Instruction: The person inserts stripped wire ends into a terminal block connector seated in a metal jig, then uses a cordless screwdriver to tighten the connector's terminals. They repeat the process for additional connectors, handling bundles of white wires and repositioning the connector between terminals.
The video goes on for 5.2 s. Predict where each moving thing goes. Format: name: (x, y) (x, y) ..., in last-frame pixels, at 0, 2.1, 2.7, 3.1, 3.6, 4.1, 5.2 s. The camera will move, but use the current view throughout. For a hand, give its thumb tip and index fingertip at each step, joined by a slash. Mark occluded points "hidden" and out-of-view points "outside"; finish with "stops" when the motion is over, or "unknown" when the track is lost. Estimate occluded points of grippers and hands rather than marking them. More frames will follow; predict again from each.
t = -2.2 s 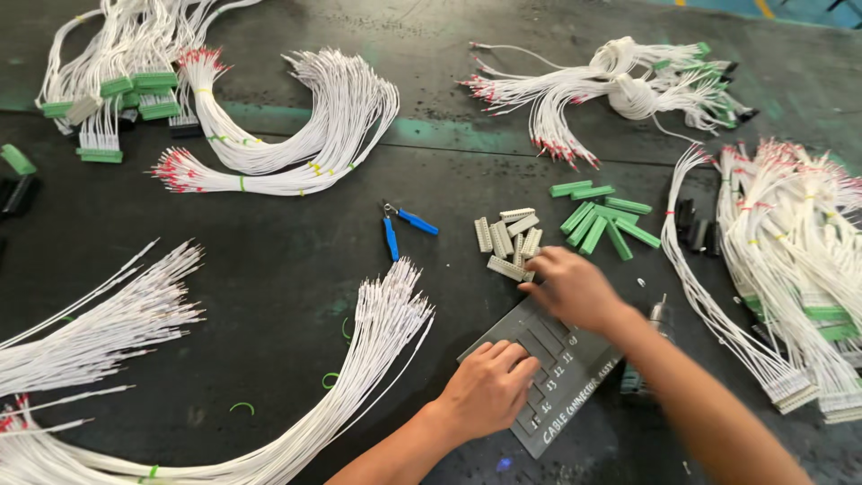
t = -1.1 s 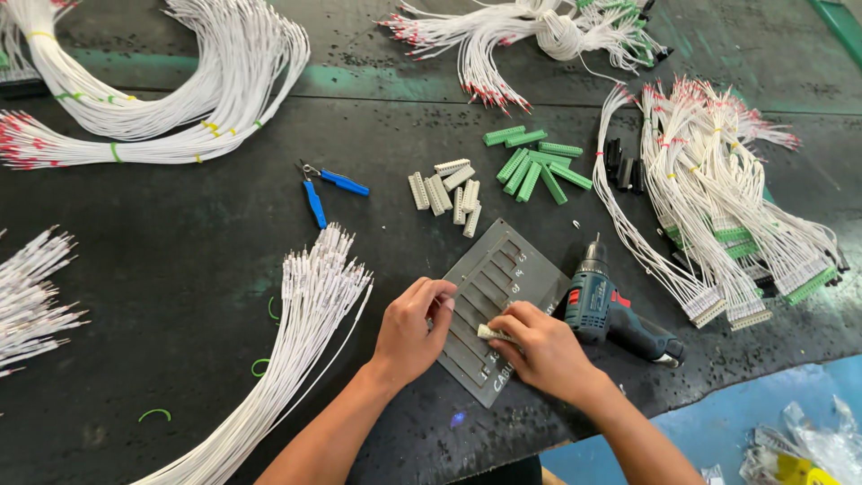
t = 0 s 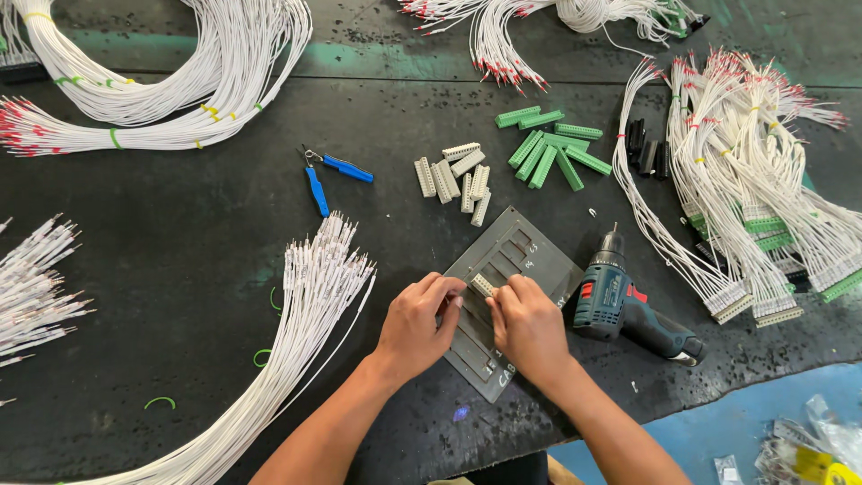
beige terminal block connector: (485, 287) (222, 91) stops
small bundle of red-tipped white wires: hidden (279, 431) (167, 276) (129, 256) (116, 271) (78, 287) (50, 241)
left hand: (457, 302)/(460, 291) (127, 424)/(153, 398) (379, 260)/(366, 222) (383, 248)/(366, 238) (367, 262)/(366, 279) (332, 302)/(330, 304) (318, 245)/(311, 241)
right hand: (490, 301)/(499, 302) (464, 311)/(446, 328) (365, 295)/(361, 289) (426, 264)/(432, 256) (434, 242)/(458, 204) (413, 247)/(423, 216) (355, 240)/(360, 247)

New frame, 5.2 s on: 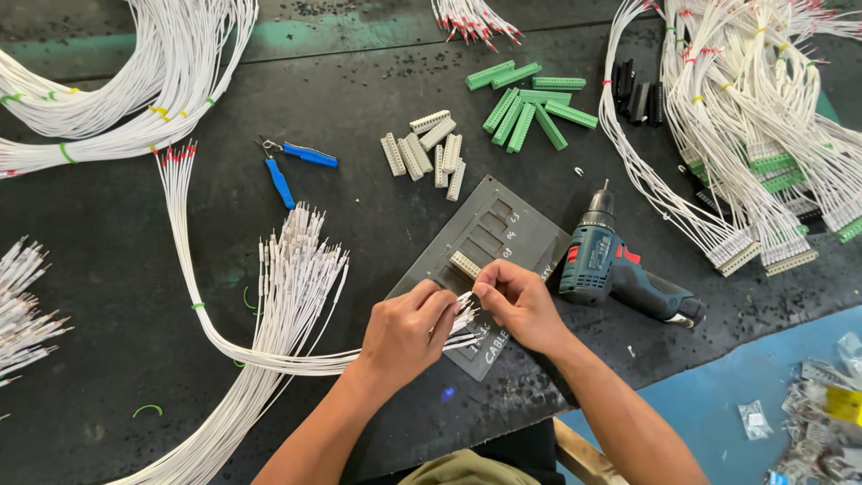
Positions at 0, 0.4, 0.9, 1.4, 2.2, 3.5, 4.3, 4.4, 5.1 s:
small bundle of red-tipped white wires: (214, 334) (213, 330) (220, 319) (227, 318) (240, 306) (268, 303) (277, 303) (277, 303) (286, 299)
teal cordless screwdriver: (603, 267) (603, 267) (603, 267) (603, 267) (603, 267) (612, 257) (576, 227) (571, 231) (610, 250)
left hand: (456, 306)/(451, 303) (456, 303)/(452, 303) (441, 284)/(442, 281) (446, 280)/(437, 283) (456, 267)/(448, 271) (482, 261)/(476, 264) (491, 264)/(486, 266) (490, 264)/(486, 267) (510, 314)/(502, 307)
right hand: (476, 287)/(481, 292) (480, 287)/(484, 291) (464, 316)/(466, 296) (453, 350)/(479, 342) (650, 274)/(661, 233) (601, 297)/(593, 277) (598, 252)/(598, 222) (599, 253)/(602, 227) (604, 281)/(596, 258)

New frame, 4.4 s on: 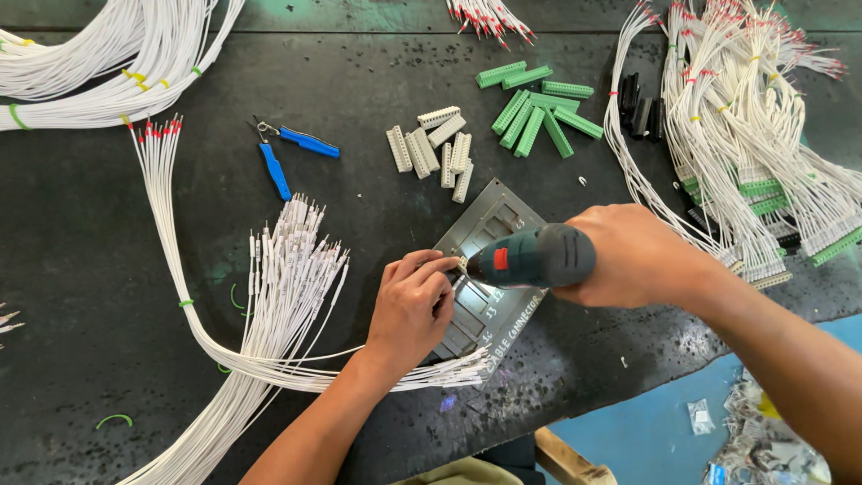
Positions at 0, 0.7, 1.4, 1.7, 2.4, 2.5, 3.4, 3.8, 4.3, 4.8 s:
small bundle of red-tipped white wires: (202, 335) (213, 332) (200, 337) (197, 336) (192, 355) (190, 354) (253, 358) (268, 361) (275, 373) (270, 377)
teal cordless screwdriver: (532, 259) (573, 285) (569, 290) (568, 291) (568, 308) (565, 307) (604, 323) (625, 326) (637, 339) (618, 332)
left hand: (447, 294)/(442, 297) (464, 349)/(455, 342) (450, 325)/(445, 321) (442, 319)/(438, 317) (444, 315)/(434, 322) (442, 315)/(433, 322) (486, 317)/(481, 319) (497, 321)/(494, 321) (504, 330)/(500, 330) (504, 334)/(500, 330)
right hand: (557, 293)/(562, 265) (561, 313)/(555, 289) (555, 319)/(555, 297) (555, 320)/(556, 299) (555, 334)/(555, 311) (554, 334)/(554, 311) (582, 345)/(582, 328) (607, 353)/(602, 333) (618, 363)/(613, 337) (642, 345)/(624, 314)

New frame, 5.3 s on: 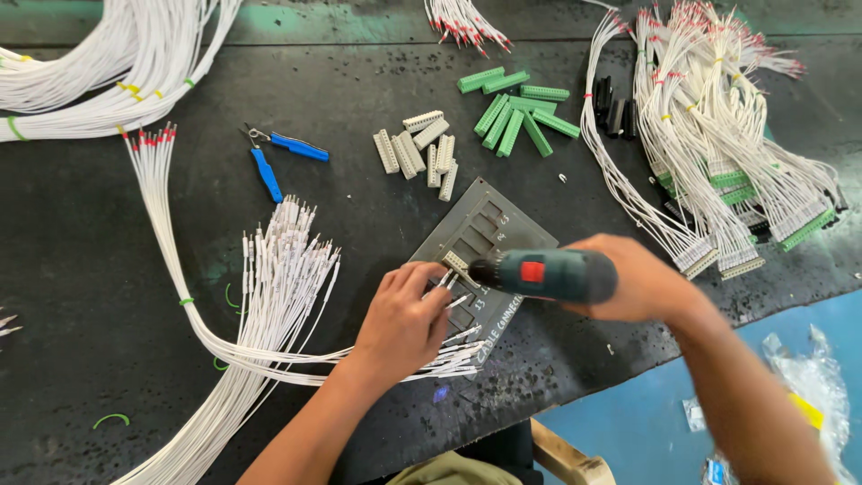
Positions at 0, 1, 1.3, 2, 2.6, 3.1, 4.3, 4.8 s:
small bundle of red-tipped white wires: (202, 334) (190, 342) (189, 344) (179, 343) (225, 334) (240, 339) (242, 330) (234, 330)
teal cordless screwdriver: (550, 275) (556, 284) (559, 284) (554, 286) (575, 285) (572, 280) (569, 256) (560, 276)
left hand: (444, 310)/(442, 299) (424, 293)/(416, 300) (416, 292)/(408, 300) (412, 292)/(406, 298) (449, 283)/(446, 284) (460, 289)/(459, 288) (468, 300)/(468, 294) (474, 342)/(469, 338)
right hand: (563, 310)/(554, 284) (552, 318)/(549, 295) (552, 319)/(549, 296) (547, 320)/(544, 297) (568, 326)/(563, 304) (566, 319)/(563, 296) (566, 296)/(552, 277) (552, 308)/(551, 289)

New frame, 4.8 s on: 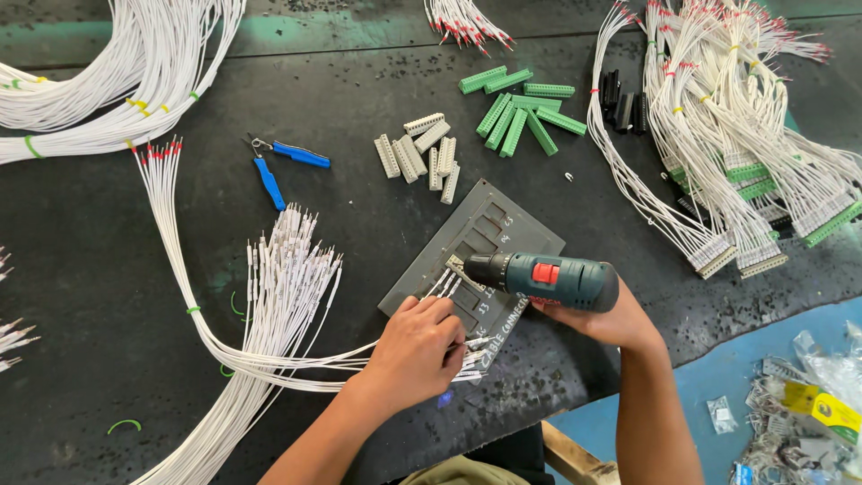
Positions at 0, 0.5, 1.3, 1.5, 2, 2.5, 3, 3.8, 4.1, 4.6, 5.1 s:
small bundle of red-tipped white wires: (210, 341) (205, 338) (202, 345) (205, 348) (219, 345) (237, 337) (240, 337) (237, 344) (234, 339) (242, 319) (241, 325)
teal cordless screwdriver: (550, 279) (542, 278) (548, 283) (550, 286) (556, 285) (589, 288) (597, 293) (575, 292) (545, 285) (565, 281) (586, 283)
left hand: (458, 349)/(451, 345) (447, 328)/(442, 326) (451, 320)/(441, 329) (452, 319)/(443, 329) (461, 313)/(456, 317) (470, 305)/(467, 308) (474, 303)/(471, 307) (474, 309)/(468, 314) (472, 307)/(463, 312) (467, 315)/(468, 304) (480, 336)/(472, 328)
right hand: (542, 312)/(541, 292) (537, 311)/(534, 292) (543, 318)/(541, 296) (545, 320)/(543, 296) (550, 317)/(548, 297) (580, 327)/(576, 300) (592, 333)/(589, 311) (607, 320)/(588, 291) (589, 307)/(575, 282) (573, 320)/(566, 297) (581, 316)/(579, 292)

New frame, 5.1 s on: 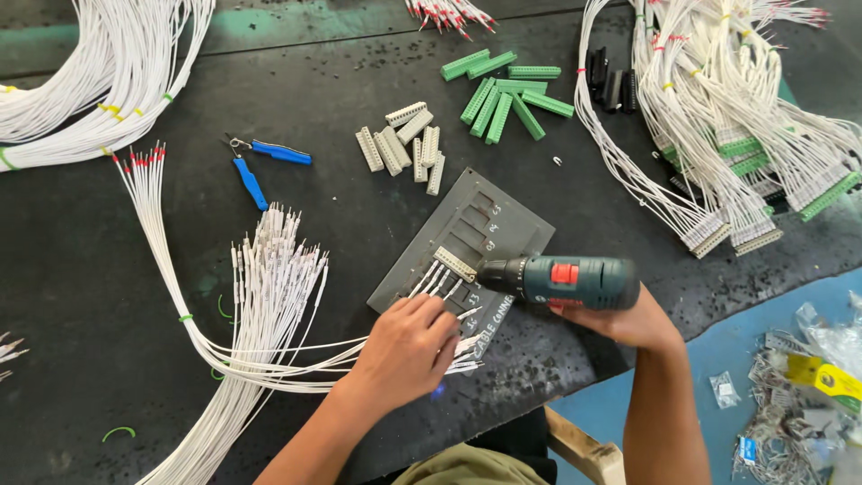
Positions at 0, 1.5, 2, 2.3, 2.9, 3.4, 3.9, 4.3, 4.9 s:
small bundle of red-tipped white wires: (203, 348) (202, 342) (198, 341) (206, 340) (225, 329) (234, 327) (240, 328) (234, 334) (225, 330)
teal cordless screwdriver: (566, 280) (577, 285) (577, 287) (581, 284) (582, 285) (585, 269) (560, 253) (531, 236) (534, 227)
left hand: (455, 342)/(446, 335) (423, 288)/(416, 295) (421, 284)/(416, 289) (424, 288)/(424, 292) (435, 279)/(435, 282) (446, 276)/(445, 278) (449, 278)/(448, 278) (449, 284)/(448, 284) (455, 298)/(451, 298)
right hand: (561, 314)/(558, 289) (567, 318)/(567, 287) (566, 318)/(564, 287) (570, 316)/(570, 287) (571, 312)/(567, 294) (571, 308)/(569, 283) (554, 292)/(552, 269) (548, 271)/(558, 242) (545, 265)/(529, 236)

